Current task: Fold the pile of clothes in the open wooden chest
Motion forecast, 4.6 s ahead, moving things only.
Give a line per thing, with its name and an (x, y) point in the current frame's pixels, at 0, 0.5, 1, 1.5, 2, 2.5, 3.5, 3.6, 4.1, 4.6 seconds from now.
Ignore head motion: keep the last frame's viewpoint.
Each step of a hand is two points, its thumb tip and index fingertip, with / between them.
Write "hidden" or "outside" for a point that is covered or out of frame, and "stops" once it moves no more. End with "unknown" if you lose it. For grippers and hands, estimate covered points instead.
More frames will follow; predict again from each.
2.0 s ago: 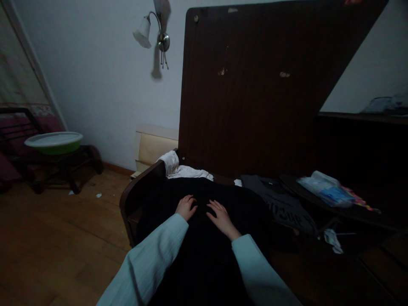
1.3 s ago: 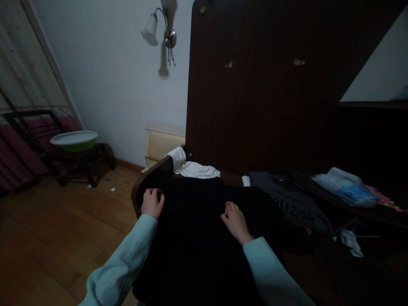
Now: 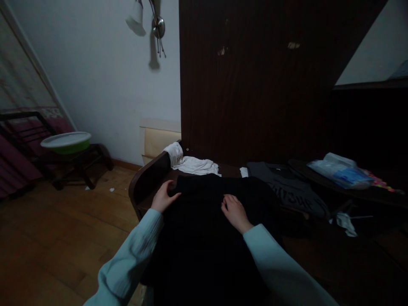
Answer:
black long-sleeved top: (199, 236) (201, 236) (198, 235) (186, 234) (187, 231) (189, 233) (189, 236) stops
left hand: (179, 193)/(175, 183) (157, 187)/(158, 186) (154, 186)/(155, 181) (171, 186)/(166, 180) (170, 182)/(163, 173) (176, 197)/(183, 176) (168, 198)/(170, 190) (168, 199)/(170, 193) (169, 201)/(173, 196) (168, 202)/(173, 192)
right hand: (224, 203)/(223, 205) (224, 209)/(224, 206) (211, 197)/(215, 198) (189, 189)/(191, 184) (203, 184)/(202, 182) unknown

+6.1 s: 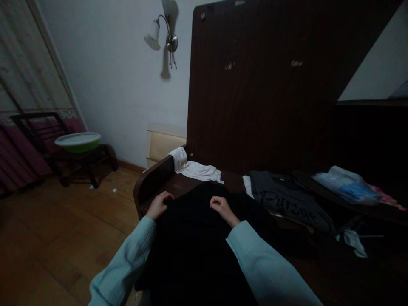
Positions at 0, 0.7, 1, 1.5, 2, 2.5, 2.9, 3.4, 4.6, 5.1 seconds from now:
black long-sleeved top: (191, 243) (191, 245) (191, 245) (193, 246) (193, 246) (194, 249) (195, 248) (197, 249) (188, 230) (205, 235)
left hand: (164, 207)/(173, 202) (164, 207)/(174, 202) (165, 209)/(174, 205) (168, 207)/(174, 204) (167, 208)/(172, 204) (168, 206)/(172, 203) (167, 208)/(173, 205) (167, 209)/(173, 210) (166, 199)/(177, 194) (185, 191)/(186, 184)
right hand: (212, 206)/(212, 208) (211, 206)/(208, 206) (213, 206)/(213, 212) (208, 200)/(209, 197) (206, 213)/(205, 203) (210, 216)/(210, 211) (218, 213)/(218, 213) (221, 217)/(220, 218) (183, 191)/(186, 180) (246, 209)/(244, 198)

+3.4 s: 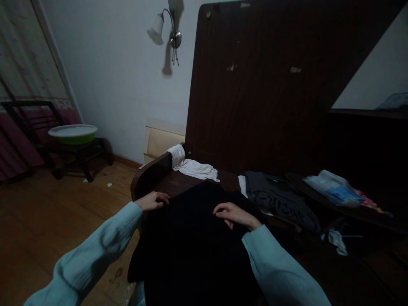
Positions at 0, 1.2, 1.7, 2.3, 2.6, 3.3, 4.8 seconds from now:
black long-sleeved top: (191, 242) (183, 225) (199, 231) (195, 234) stops
left hand: (163, 205)/(169, 205) (162, 195)/(173, 190) (181, 188)/(182, 181) (177, 197)/(171, 189) (166, 191)/(165, 190) (149, 211)/(149, 210) (177, 187)/(180, 182)
right hand: (216, 213)/(215, 214) (180, 187)/(183, 177) (240, 207)/(239, 197) (217, 230)/(216, 217) (220, 224)/(221, 210) (224, 218)/(221, 205) (226, 240)/(224, 244)

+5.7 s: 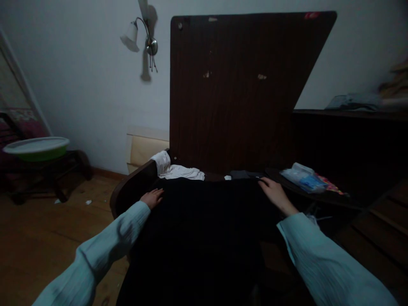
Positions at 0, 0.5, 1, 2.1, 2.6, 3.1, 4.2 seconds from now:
left hand: (161, 198)/(165, 192) (212, 197)/(207, 195) (217, 201)/(212, 194) (218, 195)/(221, 194) (218, 191)/(224, 191) (227, 203)/(232, 192) (210, 207)/(215, 208)
right hand: (260, 182)/(255, 181) (229, 212)/(222, 201) (250, 232)/(248, 229) (256, 236)/(255, 236) (246, 230)/(250, 234) (247, 232)/(247, 230) (247, 231)/(246, 228)

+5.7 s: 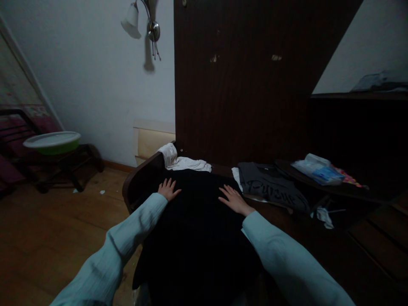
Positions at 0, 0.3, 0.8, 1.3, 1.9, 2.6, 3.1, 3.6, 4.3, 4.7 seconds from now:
left hand: (180, 190)/(175, 182) (180, 188)/(175, 181) (157, 187)/(161, 179) (155, 185)/(155, 185) (167, 177)/(173, 176) (163, 173)/(164, 170) (161, 175)/(164, 176) (159, 185)/(157, 179) (162, 174)/(159, 171) (190, 203)/(190, 195)
right hand: (218, 198)/(219, 189) (213, 205)/(213, 192) (213, 207)/(212, 196) (206, 201)/(207, 194) (184, 208)/(180, 198) (186, 206)/(182, 198) (187, 202)/(184, 198) (181, 207)/(176, 202) (178, 210)/(175, 200) (193, 188)/(195, 179)

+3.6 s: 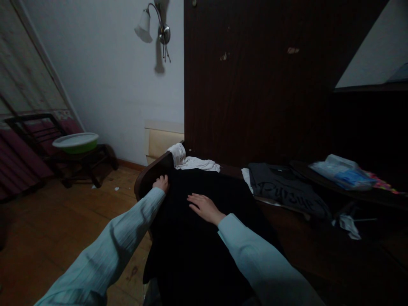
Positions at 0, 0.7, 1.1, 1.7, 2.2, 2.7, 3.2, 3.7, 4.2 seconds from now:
black long-sleeved top: (201, 234) (202, 235) (206, 237) (203, 238) (209, 234) (210, 234) (210, 234) (208, 236) (204, 235)
left hand: (168, 184)/(167, 177) (171, 173)/(168, 170) (199, 202)/(199, 195) (158, 220)/(160, 213) (185, 253)/(184, 255) (191, 219)/(189, 217) (195, 227)/(195, 229) (199, 210)/(196, 198) (200, 217)/(197, 203)
right hand: (190, 206)/(185, 201) (187, 208)/(184, 199) (201, 187)/(204, 178) (199, 192)/(194, 191) (202, 185)/(199, 180) (202, 186)/(200, 180) (201, 189)/(199, 182) (201, 188)/(200, 176) (192, 186)/(185, 179)

